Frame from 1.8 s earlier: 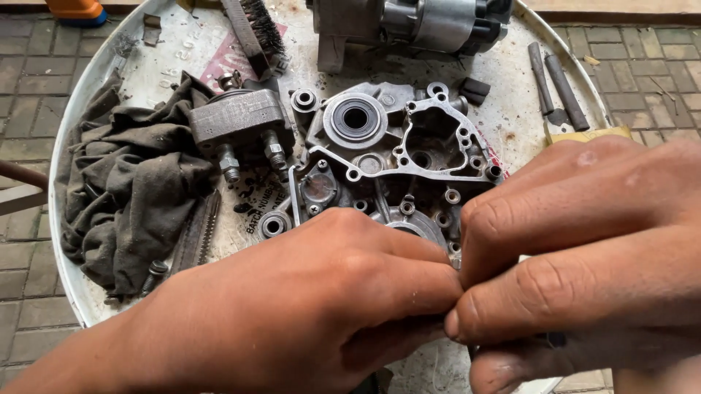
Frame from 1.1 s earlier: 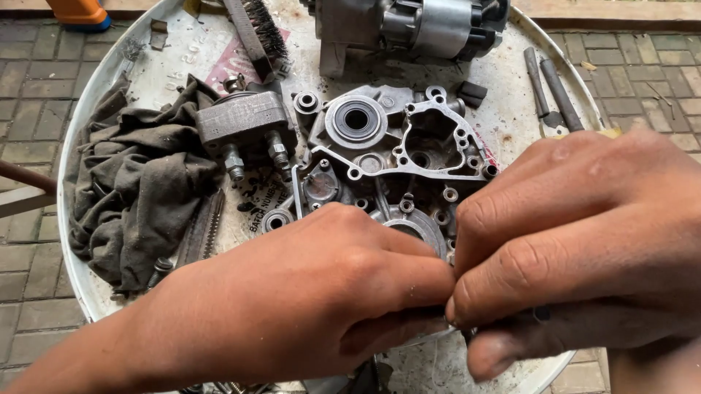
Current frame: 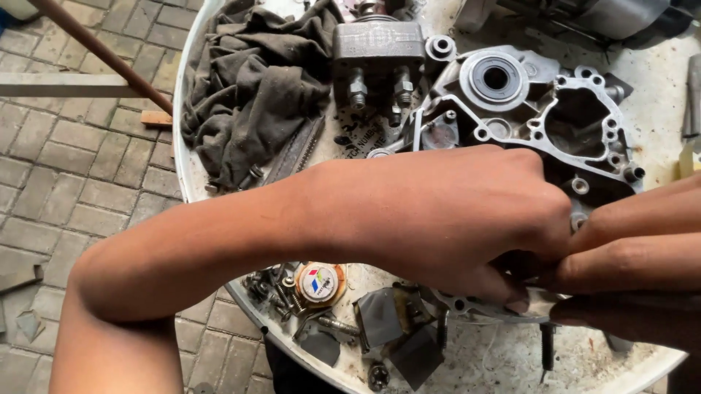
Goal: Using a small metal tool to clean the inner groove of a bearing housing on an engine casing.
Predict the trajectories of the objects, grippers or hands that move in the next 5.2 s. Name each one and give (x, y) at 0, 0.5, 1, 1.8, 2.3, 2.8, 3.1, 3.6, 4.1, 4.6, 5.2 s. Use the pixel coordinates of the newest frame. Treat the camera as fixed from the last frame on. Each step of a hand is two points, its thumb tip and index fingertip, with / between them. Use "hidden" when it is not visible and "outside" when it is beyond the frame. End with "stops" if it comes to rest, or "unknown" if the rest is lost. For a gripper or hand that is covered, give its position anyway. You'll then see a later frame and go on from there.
thin steel rod tool: (641, 300) outside (672, 343) (605, 350) (627, 344) (565, 333) (588, 339) (606, 354) (638, 362) (595, 342) hidden
left hand: (510, 307)/(500, 258) (505, 274)/(523, 261) (477, 278)/(473, 248) (443, 322)/(454, 261) (440, 320)/(447, 260) (438, 323)/(448, 260) (440, 322)/(441, 261) (441, 324)/(439, 262) (436, 318)/(439, 265) (445, 317)/(438, 263) (437, 312)/(434, 260)
right hand: (552, 330)/(533, 284) (571, 323)/(540, 313) (546, 319)/(544, 318) (540, 295)/(558, 323) (541, 286)/(558, 315) (523, 284)/(542, 306) (556, 300)/(559, 318) (547, 307)/(553, 328) (547, 319)/(531, 319) (561, 285)/(552, 309) (534, 319)/(541, 322)

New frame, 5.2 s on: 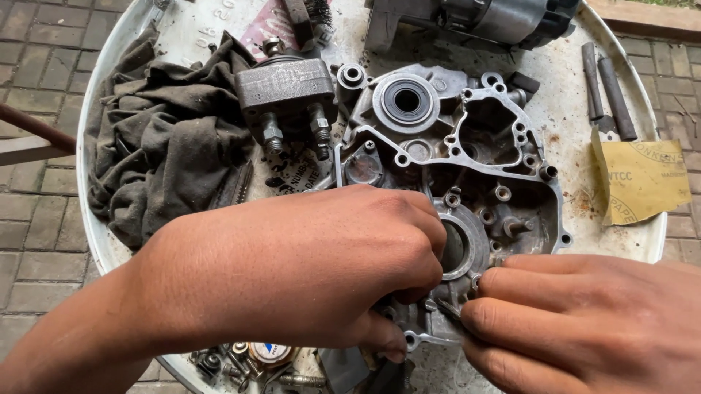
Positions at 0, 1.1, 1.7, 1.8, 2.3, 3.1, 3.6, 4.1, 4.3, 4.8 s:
thin steel rod tool: hidden (632, 343) (613, 317) (622, 319) (602, 338) (654, 320) (641, 350) (638, 339) (577, 275) (556, 231)
left hand: (388, 356)/(376, 302) (388, 352)/(374, 304) (390, 352)/(390, 310) (399, 363)/(397, 306) (422, 359)/(412, 298) (422, 349)/(409, 299) (423, 348)/(419, 300) (423, 353)/(414, 296) (421, 349)/(426, 294) (423, 354)/(417, 296)
right hand: (474, 352)/(487, 345) (486, 331)/(496, 320) (498, 321)/(487, 313) (498, 320)/(492, 312) (510, 318)/(518, 316) (525, 316)/(501, 307) (500, 318)/(488, 308) (518, 350)/(503, 338) (505, 307)/(490, 304) (494, 281)/(494, 273)

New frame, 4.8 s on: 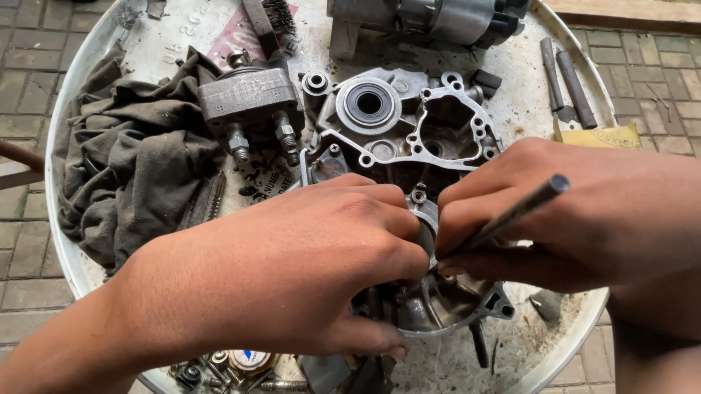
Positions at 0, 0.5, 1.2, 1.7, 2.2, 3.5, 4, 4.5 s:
thin steel rod tool: (506, 219) (507, 226) (527, 283) (544, 331) (528, 355) (533, 330) (524, 291) (562, 362)
left hand: (394, 347)/(386, 291) (395, 352)/(379, 293) (395, 363)/(388, 293) (395, 362)/(388, 293) (397, 363)/(390, 293) (395, 353)/(384, 295) (405, 364)/(392, 298) (415, 363)/(394, 295)
right hand: (453, 271)/(454, 263) (457, 256)/(464, 251) (466, 303)/(476, 292) (465, 302)/(476, 299) (466, 306)/(477, 314) (461, 324)/(474, 319) (447, 324)/(493, 292) (479, 309)/(494, 308)

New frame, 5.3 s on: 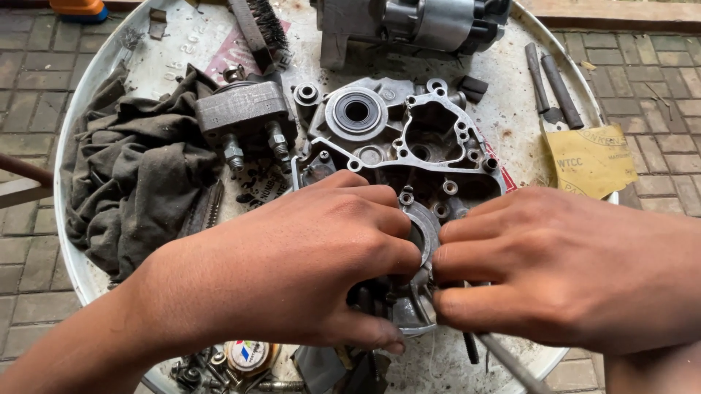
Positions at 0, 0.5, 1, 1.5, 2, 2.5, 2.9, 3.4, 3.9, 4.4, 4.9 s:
thin steel rod tool: (504, 357) (526, 335) (497, 279) (536, 307) (528, 305) (516, 313) (517, 305) (529, 285) (502, 284) (492, 290) (525, 285)
left hand: (396, 354)/(379, 290) (397, 356)/(378, 291) (371, 339)/(364, 282) (373, 280)/(377, 266) (374, 379)/(397, 275) (386, 376)/(361, 281) (374, 364)/(366, 276) (389, 371)/(366, 280) (407, 363)/(370, 289) (412, 349)/(362, 287) (407, 360)/(367, 286)
right hand: (454, 307)/(482, 310) (453, 292)/(464, 306) (431, 310)/(453, 296) (447, 318)/(483, 308) (440, 314)/(434, 310) (439, 314)/(442, 317) (435, 315)/(475, 310) (445, 321)/(459, 316) (438, 311)/(460, 301) (438, 302)/(453, 302) (455, 297)/(471, 309)

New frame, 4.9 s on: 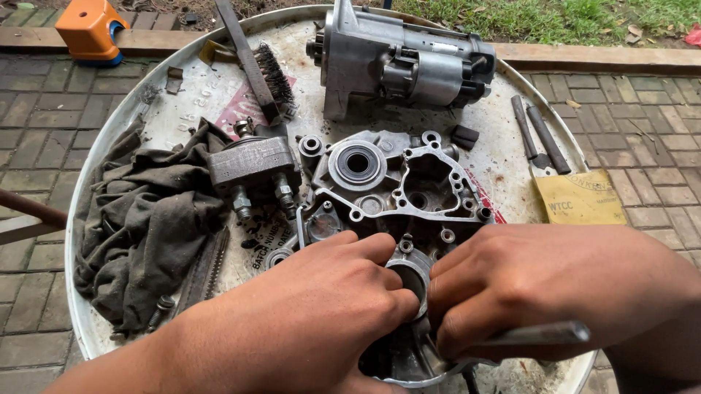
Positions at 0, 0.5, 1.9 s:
thin steel rod tool: (520, 336) (505, 309) (532, 319)
right hand: (456, 350)/(471, 358) (438, 349)/(461, 340) (457, 351)/(475, 343)

